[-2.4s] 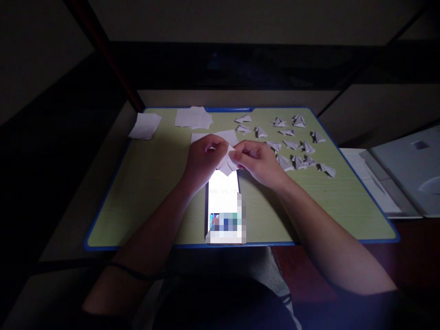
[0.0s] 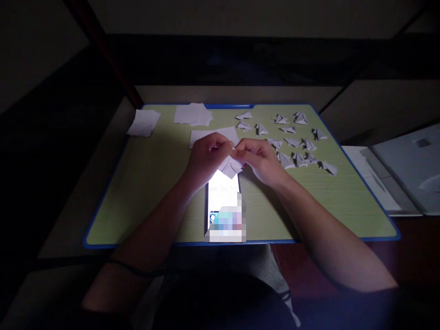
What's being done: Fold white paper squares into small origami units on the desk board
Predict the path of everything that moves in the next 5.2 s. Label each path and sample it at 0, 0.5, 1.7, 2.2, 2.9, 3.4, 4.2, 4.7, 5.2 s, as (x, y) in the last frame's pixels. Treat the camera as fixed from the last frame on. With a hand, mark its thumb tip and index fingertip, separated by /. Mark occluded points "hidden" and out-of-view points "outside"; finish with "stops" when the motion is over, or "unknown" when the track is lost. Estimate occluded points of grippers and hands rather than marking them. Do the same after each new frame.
partly folded white paper square: (231, 163) (232, 162) (233, 156) (233, 160) (234, 157) (233, 157) (231, 159) (230, 158) (234, 150)
right hand: (227, 152)/(241, 162) (230, 152)/(243, 161) (227, 150)/(237, 156) (231, 149)/(238, 156) (234, 147)/(238, 152) (234, 145)/(239, 151) (226, 150)/(236, 158) (226, 150)/(237, 157) (237, 142)/(239, 147)

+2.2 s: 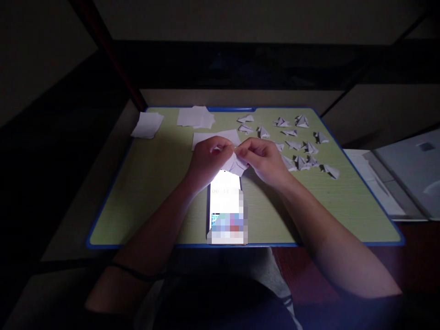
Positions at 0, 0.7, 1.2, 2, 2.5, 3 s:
partly folded white paper square: (235, 162) (236, 160) (236, 160) (233, 162) (232, 161) (236, 153)
right hand: (233, 152)/(240, 159) (236, 150)/(240, 155) (237, 148)/(241, 154) (229, 153)/(238, 161) (229, 153)/(239, 160) (239, 145)/(241, 150)

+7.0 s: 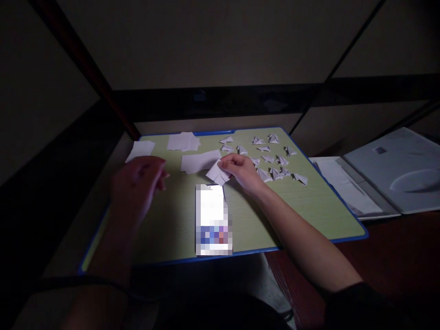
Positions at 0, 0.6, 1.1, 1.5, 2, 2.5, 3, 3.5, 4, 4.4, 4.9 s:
right hand: (215, 164)/(220, 165) (220, 161)/(224, 163) (216, 166)/(218, 167) (216, 169)/(215, 170) (214, 171)/(214, 173) (209, 178)/(217, 175) (210, 176)/(219, 177) (211, 175)/(221, 177) stops

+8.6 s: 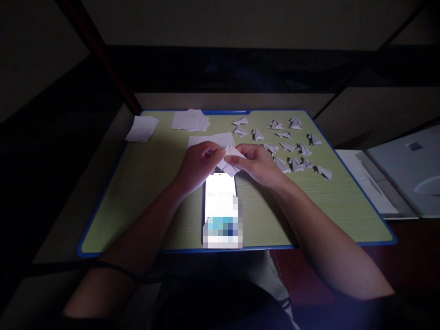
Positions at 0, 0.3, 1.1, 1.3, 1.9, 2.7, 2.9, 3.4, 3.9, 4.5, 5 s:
partly folded white paper square: (231, 159) (231, 160) (229, 163) (228, 163) (228, 166) (225, 166) (225, 166) (224, 167) (224, 167) (225, 167) (227, 162)

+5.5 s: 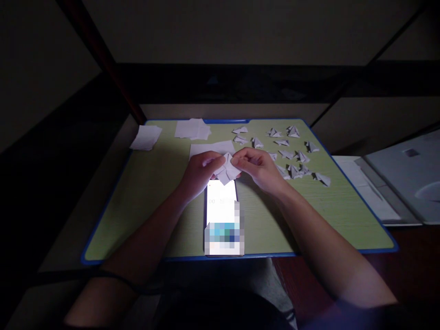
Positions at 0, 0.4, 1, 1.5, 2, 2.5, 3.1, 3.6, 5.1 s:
partly folded white paper square: (228, 169) (228, 167) (232, 165) (228, 167) (227, 163) (226, 158) (225, 159) (227, 163) (224, 162)
right hand: (230, 161)/(233, 165) (232, 160)/(234, 164) (235, 158)/(236, 163) (230, 161)/(232, 160) (231, 156)/(232, 161) (228, 161)/(233, 165) (231, 159)/(233, 164) (233, 158)/(236, 150) (232, 157)/(234, 149)

